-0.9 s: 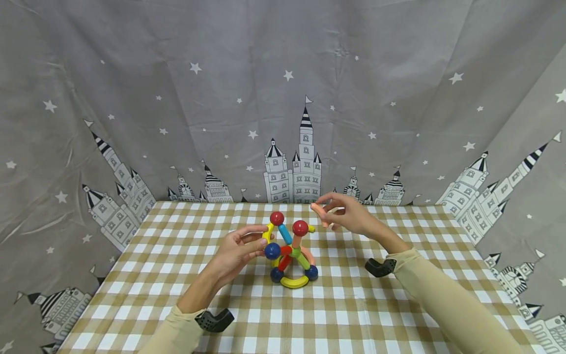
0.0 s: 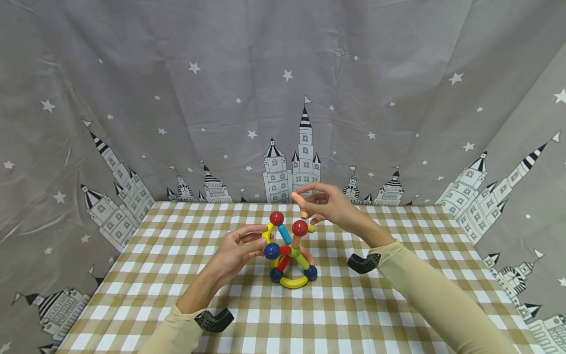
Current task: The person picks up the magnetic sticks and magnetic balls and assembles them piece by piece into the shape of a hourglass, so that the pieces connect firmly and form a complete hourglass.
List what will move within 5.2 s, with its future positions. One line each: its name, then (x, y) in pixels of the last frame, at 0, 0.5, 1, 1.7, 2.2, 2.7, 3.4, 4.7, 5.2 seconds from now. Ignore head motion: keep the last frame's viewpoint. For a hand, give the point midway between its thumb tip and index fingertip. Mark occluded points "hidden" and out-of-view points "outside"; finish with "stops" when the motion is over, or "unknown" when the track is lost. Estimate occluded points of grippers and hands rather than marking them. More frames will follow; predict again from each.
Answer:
pink curved magnetic stick: (302, 204) (300, 207) (297, 211) (293, 215) stops
yellow curved magnetic stick: (310, 228) (310, 228) (310, 228) (310, 228) (310, 228) (310, 228) (310, 228) (300, 226) (324, 227)
right hand: (288, 199) (286, 203) (282, 209) (282, 213) (281, 211) (281, 210) (285, 207) (292, 227) (313, 228)

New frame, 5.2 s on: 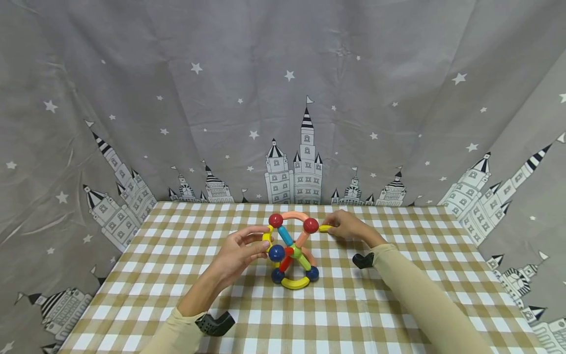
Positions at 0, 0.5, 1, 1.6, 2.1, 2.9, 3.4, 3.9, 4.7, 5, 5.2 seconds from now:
yellow curved magnetic stick: (326, 228) (337, 230) (341, 233) (337, 243) (325, 241) (316, 245) (308, 244) (305, 244) (307, 245) stops
right hand: (315, 229) (322, 227) (327, 229) (322, 238) (313, 236) (306, 240) (301, 241) (298, 241) (300, 243) stops

